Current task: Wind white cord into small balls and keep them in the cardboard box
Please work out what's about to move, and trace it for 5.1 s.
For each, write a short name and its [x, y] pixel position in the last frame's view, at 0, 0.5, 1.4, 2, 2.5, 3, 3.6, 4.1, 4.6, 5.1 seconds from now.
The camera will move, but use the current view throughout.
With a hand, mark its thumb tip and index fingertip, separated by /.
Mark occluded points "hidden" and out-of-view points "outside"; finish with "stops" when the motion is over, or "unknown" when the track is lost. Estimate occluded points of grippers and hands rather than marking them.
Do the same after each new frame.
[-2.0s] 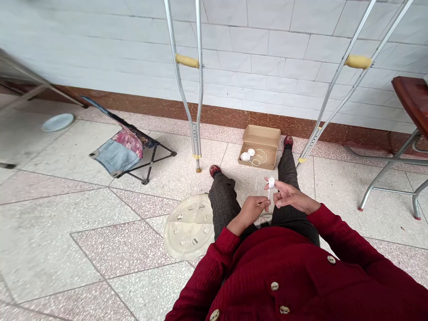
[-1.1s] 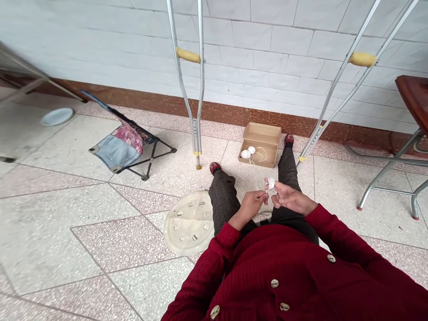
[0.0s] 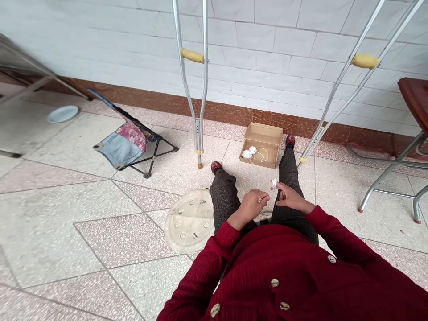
small wound ball of white cord: [274, 184] [277, 185] [276, 191] [274, 189] [274, 189] [275, 188] [274, 185] [277, 192] stops
left hand: [269, 197]/[267, 206] [270, 194]/[271, 201] [265, 185]/[266, 194] [266, 190]/[265, 198] [268, 188]/[268, 197] [268, 191]/[267, 199] [272, 191]/[272, 200] [270, 191]/[269, 199] [274, 196]/[276, 189] [279, 201]/[281, 193]
right hand: [275, 206]/[269, 187] [284, 205]/[273, 183] [289, 206]/[275, 194] [275, 206]/[272, 194] [281, 202]/[272, 192] [278, 205]/[273, 192] [280, 202]/[271, 185] [277, 203]/[277, 198] [277, 200]/[279, 203] [276, 202]/[275, 202]

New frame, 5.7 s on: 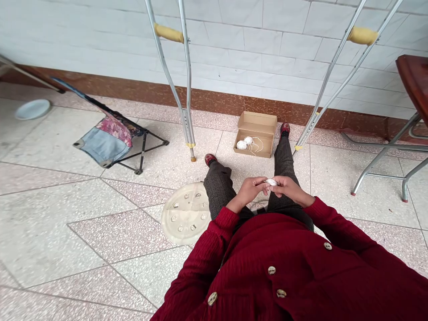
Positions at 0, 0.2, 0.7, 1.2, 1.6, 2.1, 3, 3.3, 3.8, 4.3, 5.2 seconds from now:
small wound ball of white cord: [272, 182] [271, 181] [273, 180] [273, 176] [270, 172] [273, 180] [270, 185] [271, 179] [270, 189] [274, 172] [268, 197]
left hand: [271, 185]/[271, 187] [271, 183]/[271, 186] [265, 185]/[265, 184] [268, 183]/[267, 193] [268, 184]/[269, 192] [264, 181]/[266, 185] [263, 178]/[264, 185] [271, 188]/[271, 197] [266, 186]/[268, 190] [272, 196]/[269, 205] [264, 187]/[265, 193]
right hand: [270, 188]/[271, 188] [273, 185]/[272, 180] [276, 180]/[275, 179] [274, 176]/[276, 175] [271, 171]/[274, 172] [271, 182]/[269, 181] [270, 187]/[270, 186] [273, 179]/[273, 180] [271, 191]/[269, 190] [275, 177]/[276, 174] [273, 199]/[273, 195]

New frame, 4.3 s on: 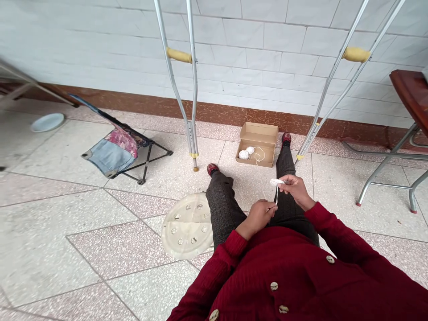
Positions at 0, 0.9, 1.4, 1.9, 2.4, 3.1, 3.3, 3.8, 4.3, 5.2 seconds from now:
small wound ball of white cord: [277, 182] [272, 208] [274, 196] [276, 181] [271, 186] [272, 184] [272, 184] [274, 185] [273, 203] [272, 188]
left hand: [276, 207]/[273, 217] [267, 198]/[268, 204] [270, 202]/[267, 211] [276, 204]/[273, 214] [270, 196]/[270, 206] [269, 195]/[269, 204] [269, 198]/[268, 208] [272, 196]/[271, 205] [269, 194]/[269, 203] [271, 193]/[273, 199]
right hand: [278, 187]/[279, 185] [277, 210]/[277, 205] [273, 199]/[276, 196] [278, 185]/[282, 183] [275, 189]/[277, 186] [275, 186]/[276, 184] [273, 187]/[276, 184] [278, 188]/[278, 181] [278, 205]/[275, 195] [275, 193]/[273, 181]

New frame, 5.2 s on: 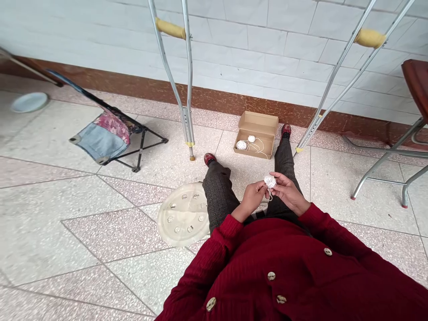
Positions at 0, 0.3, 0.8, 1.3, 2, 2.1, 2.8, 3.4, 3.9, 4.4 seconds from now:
small wound ball of white cord: [270, 181] [267, 182] [268, 189] [269, 193] [267, 201] [270, 197] [276, 185] [274, 193] [265, 208] [267, 201]
left hand: [268, 186]/[270, 193] [267, 187]/[269, 191] [267, 189]/[265, 202] [270, 193]/[268, 206] [268, 192]/[268, 198] [268, 187]/[267, 195] [269, 191]/[267, 200] [269, 194]/[267, 203] [262, 192]/[260, 202] [263, 195]/[259, 205]
right hand: [273, 186]/[271, 174] [269, 186]/[267, 180] [272, 196]/[271, 188] [271, 197]/[270, 191] [268, 206]/[269, 201] [272, 203]/[272, 197] [278, 188]/[278, 184] [276, 197]/[276, 193] [271, 210]/[271, 204] [270, 202]/[272, 198]

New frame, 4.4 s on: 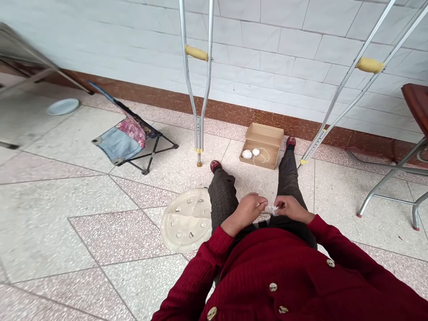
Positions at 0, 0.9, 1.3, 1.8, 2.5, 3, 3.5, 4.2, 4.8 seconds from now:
small wound ball of white cord: [272, 210] [278, 194] [271, 209] [282, 180] [273, 199] [274, 198] [271, 192] [274, 196] [273, 199]
left hand: [268, 203]/[264, 212] [269, 198]/[265, 209] [270, 203]/[265, 214] [271, 206]/[268, 217] [268, 195]/[268, 204] [267, 200]/[266, 209] [271, 205]/[268, 209] [267, 194]/[270, 201] [264, 202]/[265, 210]
right hand: [275, 211]/[276, 207] [280, 197]/[280, 194] [273, 209]/[274, 205] [283, 184]/[285, 184] [276, 204]/[276, 200] [276, 200]/[274, 194] [274, 195]/[273, 190] [277, 201]/[276, 189] [275, 203]/[273, 194]

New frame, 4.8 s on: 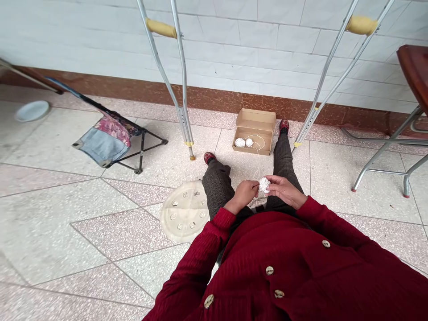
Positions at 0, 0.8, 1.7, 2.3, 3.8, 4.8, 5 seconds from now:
small wound ball of white cord: [264, 185] [265, 187] [265, 183] [271, 170] [268, 165] [269, 172] [261, 200]
left hand: [256, 188]/[258, 196] [264, 183]/[264, 187] [262, 186]/[260, 193] [267, 193]/[263, 202] [263, 191]/[262, 201] [261, 191]/[258, 201] [254, 183]/[253, 191]
right hand: [266, 188]/[264, 180] [265, 192]/[266, 184] [263, 188]/[267, 183] [273, 173]/[275, 170] [270, 169]/[274, 166] [268, 177]/[272, 172] [265, 200]/[264, 192]

